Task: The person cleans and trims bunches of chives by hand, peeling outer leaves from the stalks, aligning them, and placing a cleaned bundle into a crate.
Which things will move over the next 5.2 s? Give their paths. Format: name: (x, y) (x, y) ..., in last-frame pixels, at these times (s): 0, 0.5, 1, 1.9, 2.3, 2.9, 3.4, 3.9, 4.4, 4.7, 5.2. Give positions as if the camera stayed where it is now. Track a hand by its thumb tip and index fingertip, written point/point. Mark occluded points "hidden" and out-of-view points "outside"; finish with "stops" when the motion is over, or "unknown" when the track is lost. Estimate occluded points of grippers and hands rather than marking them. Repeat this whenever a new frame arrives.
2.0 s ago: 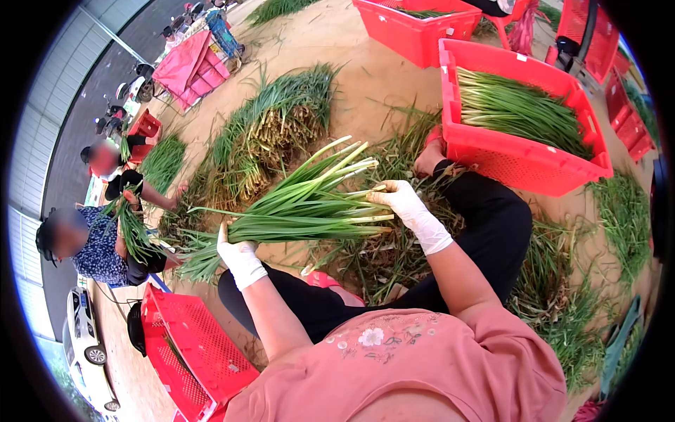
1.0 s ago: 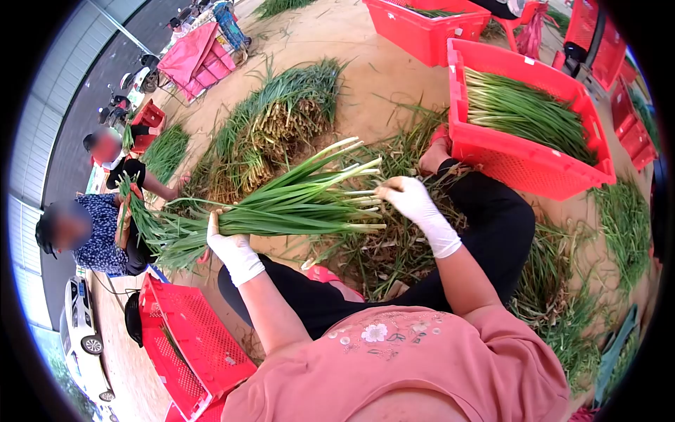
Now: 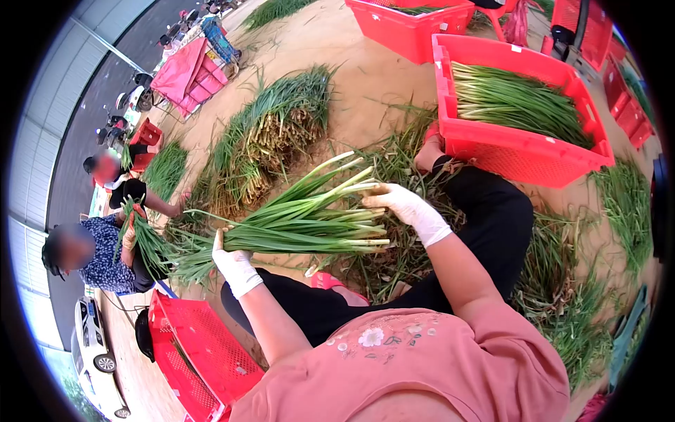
bunch of long green chives with white stalks: (285, 225) (293, 231) (262, 224) (260, 223) (276, 166) (377, 154) (269, 192) (259, 197) (269, 193) (266, 195) (264, 189)
left hand: (217, 231)/(221, 232) (229, 230)/(233, 230) (194, 232)/(199, 231) (205, 212)/(206, 208) (279, 148)/(281, 146) (301, 156)/(309, 138) (254, 167)/(258, 162) (243, 176)/(244, 177) (248, 174)/(247, 175) (246, 175)/(246, 176) (267, 170)/(262, 172)
right hand: (370, 200)/(366, 192) (369, 200)/(365, 197) (443, 162)/(446, 153) (409, 173)/(404, 181) (320, 225)/(326, 162) (378, 140)/(349, 139) (315, 168)/(317, 162) (328, 239)/(324, 229) (337, 229)/(337, 235) (326, 225)/(333, 217) (319, 195)/(316, 200)

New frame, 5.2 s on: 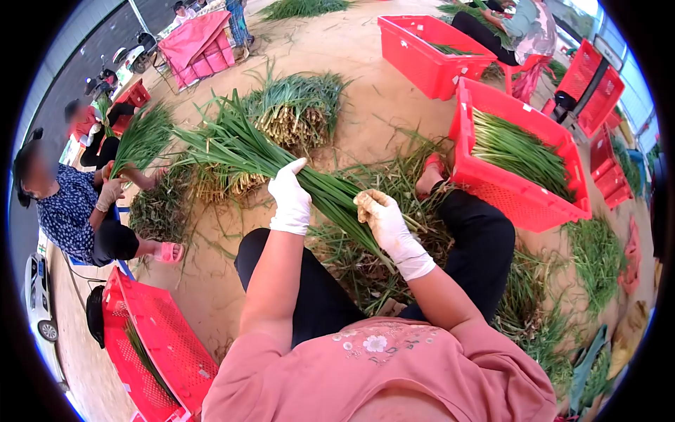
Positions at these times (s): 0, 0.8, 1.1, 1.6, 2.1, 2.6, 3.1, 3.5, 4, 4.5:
bunch of long green chives with white stalks: (297, 179) (324, 184) (319, 186) (308, 184) (303, 185) (299, 185) (288, 187) (284, 188) (281, 195) (281, 193)
left hand: (300, 161)/(293, 161) (287, 150)/(295, 145) (290, 155)/(301, 144) (277, 150)/(281, 149) (276, 152)/(278, 151) (263, 152)/(266, 151) (254, 156)/(255, 155) (243, 160)/(247, 160) (242, 165)/(247, 160) (244, 166)/(248, 161)
right hand: (362, 199)/(357, 203) (393, 237)/(383, 224) (391, 232)/(382, 228) (384, 222)/(389, 211) (382, 211)/(389, 204) (428, 206)/(431, 205) (374, 210)/(377, 194) (440, 197)/(441, 196) (407, 192)/(408, 194) (375, 205)/(376, 199)

